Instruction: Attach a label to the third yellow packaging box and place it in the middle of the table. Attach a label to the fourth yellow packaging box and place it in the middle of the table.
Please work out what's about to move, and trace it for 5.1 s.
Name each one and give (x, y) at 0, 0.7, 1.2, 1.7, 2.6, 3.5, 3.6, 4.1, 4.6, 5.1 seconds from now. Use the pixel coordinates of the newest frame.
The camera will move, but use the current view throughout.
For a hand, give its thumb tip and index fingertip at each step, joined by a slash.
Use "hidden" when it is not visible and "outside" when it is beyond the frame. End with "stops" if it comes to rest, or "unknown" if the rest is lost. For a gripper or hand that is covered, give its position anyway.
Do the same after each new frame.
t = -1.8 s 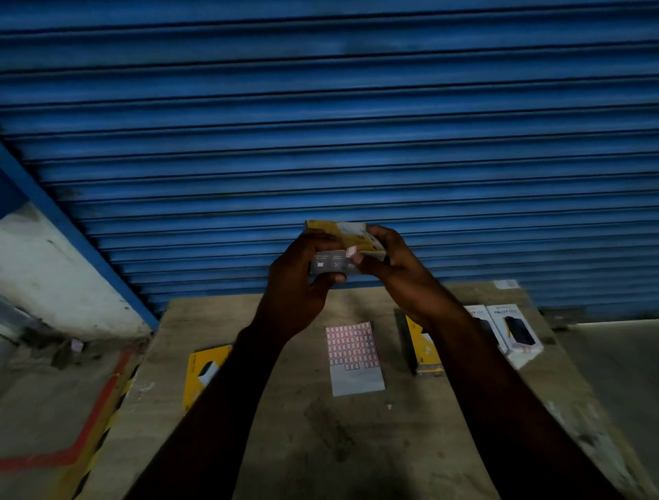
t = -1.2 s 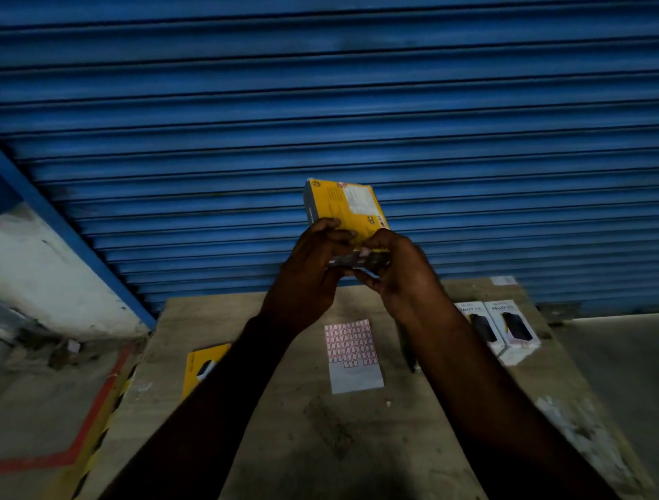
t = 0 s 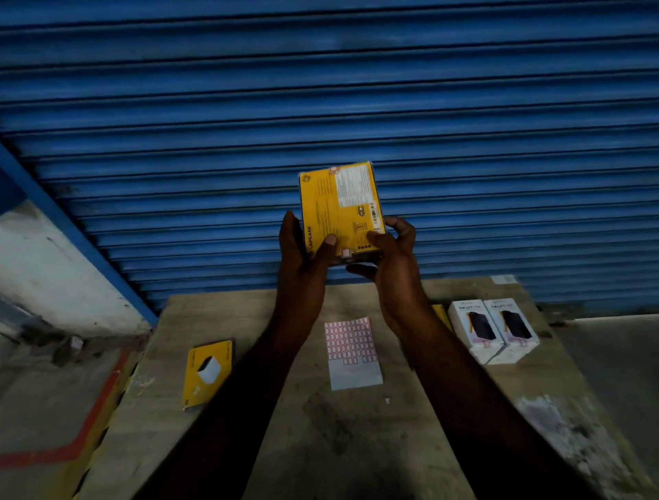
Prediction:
yellow packaging box: (341, 211) (334, 230) (332, 235) (325, 250) (335, 258) (414, 313) (423, 315) (434, 320) (432, 321) (431, 325)
left hand: (333, 238)/(303, 211) (314, 242)/(319, 230) (330, 251)/(317, 227) (319, 260)/(306, 235) (323, 273)/(313, 243) (404, 326)/(402, 319) (415, 325)/(415, 317) (420, 329)/(407, 321) (410, 340)/(406, 327) (322, 367)/(319, 352)
right hand: (369, 234)/(380, 221) (339, 250)/(353, 217) (343, 253)/(349, 223) (337, 272)/(343, 232) (352, 259)/(361, 232) (423, 353)/(425, 317) (438, 363)/(435, 327) (452, 363)/(449, 333) (445, 360)/(444, 332) (341, 354)/(343, 335)

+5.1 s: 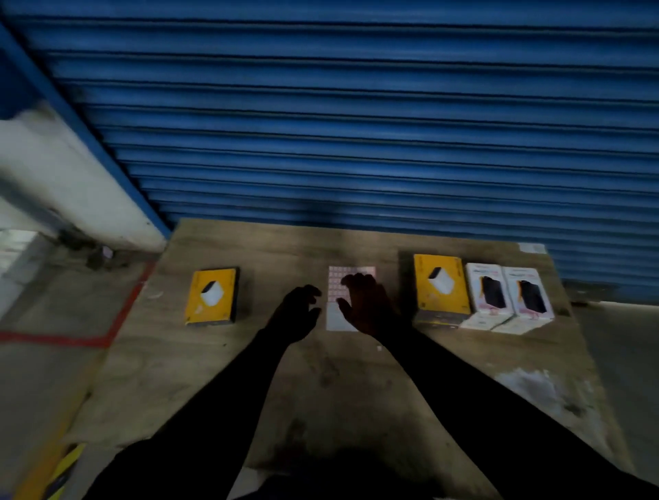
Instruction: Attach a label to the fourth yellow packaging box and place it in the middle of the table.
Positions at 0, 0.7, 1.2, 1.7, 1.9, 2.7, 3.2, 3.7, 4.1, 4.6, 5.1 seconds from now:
yellow packaging box: (212, 296) (216, 295) (232, 279) (279, 218) (301, 205) (344, 197) (334, 200) (326, 203) (328, 209) stops
left hand: (318, 307)/(318, 293) (201, 328)/(186, 300) (210, 303)/(207, 272) (255, 221)/(246, 199) (282, 195)/(272, 174) (346, 192)/(332, 165) (335, 199)/(318, 176) (322, 199)/(306, 174) (326, 198)/(310, 176) (318, 197)/(304, 174) (319, 193)/(306, 171)
right hand: (338, 298)/(344, 280) (219, 335)/(232, 302) (238, 284)/(235, 265) (278, 229)/(286, 199) (305, 202)/(309, 168) (362, 183)/(360, 176) (349, 187)/(345, 187) (344, 187)/(338, 183) (349, 185)/(340, 180) (340, 180)/(337, 175) (332, 190)/(333, 160)

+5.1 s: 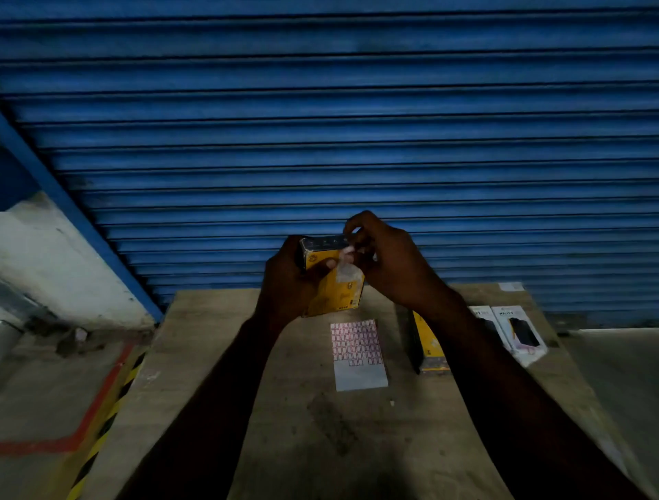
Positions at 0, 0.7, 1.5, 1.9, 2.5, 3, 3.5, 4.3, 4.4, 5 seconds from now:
yellow packaging box: (333, 275) (335, 273) (335, 276) (338, 275) (339, 274) (338, 267) (339, 268) (348, 267) (349, 268) (346, 261)
left hand: (332, 259)/(318, 241) (332, 258)/(318, 241) (331, 252)/(322, 235) (333, 251)/(323, 234) (336, 248)/(323, 236) (335, 243)/(318, 228) (336, 243)/(320, 228) (340, 242)/(328, 227) (338, 241)/(328, 226) (335, 233)/(320, 212)
right hand: (345, 256)/(345, 231) (354, 250)/(350, 243) (346, 245)/(336, 237) (350, 242)/(344, 230) (350, 242)/(346, 238) (352, 238)/(349, 238) (349, 236)/(347, 232) (350, 252)/(358, 217) (347, 250)/(358, 216) (343, 251)/(363, 218)

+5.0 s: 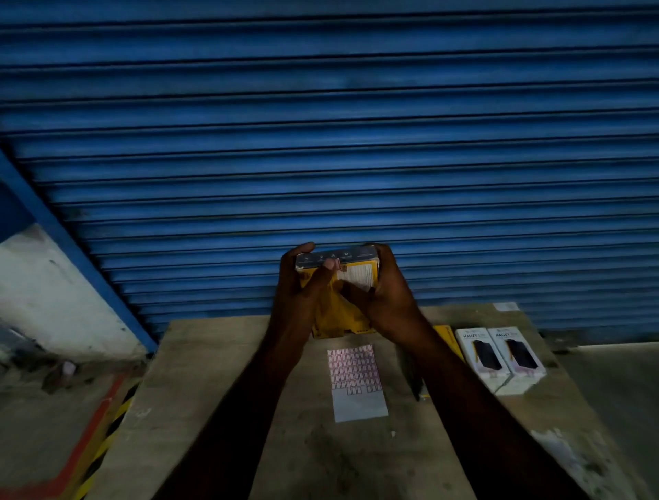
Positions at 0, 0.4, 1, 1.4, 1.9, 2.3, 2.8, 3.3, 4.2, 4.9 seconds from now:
yellow packaging box: (340, 291) (335, 286) (351, 288) (351, 286) (353, 284) (351, 290) (346, 264) (348, 263) (337, 280) (341, 295)
left hand: (328, 264)/(314, 243) (323, 258)/(309, 246) (344, 265)/(326, 242) (340, 278)/(320, 232) (347, 254)/(321, 221) (339, 271)/(317, 222) (335, 273)/(326, 236) (340, 291)/(333, 251) (338, 296)/(329, 259) (340, 313)/(336, 282)
right hand: (336, 281)/(356, 248) (331, 285)/(350, 250) (367, 253)/(361, 258) (346, 259)/(367, 242) (359, 263)/(367, 241) (354, 273)/(373, 240) (363, 265)/(369, 259) (372, 256)/(366, 255) (350, 272)/(347, 267) (354, 282)/(351, 278)

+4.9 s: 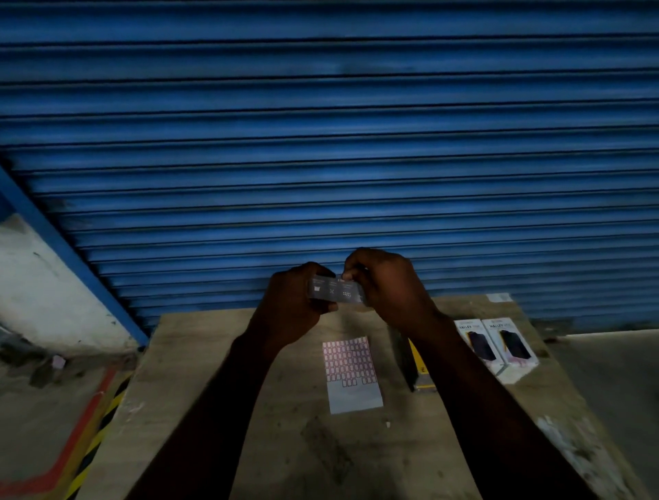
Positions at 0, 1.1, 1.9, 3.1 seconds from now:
yellow packaging box: (337, 289) (337, 283) (331, 265) (327, 267)
left hand: (336, 307)/(332, 275) (328, 295)/(326, 264) (322, 287)/(322, 255) (320, 295)/(327, 259)
right hand: (351, 276)/(347, 272) (350, 267)/(347, 264) (340, 279)/(342, 253) (341, 283)/(342, 277)

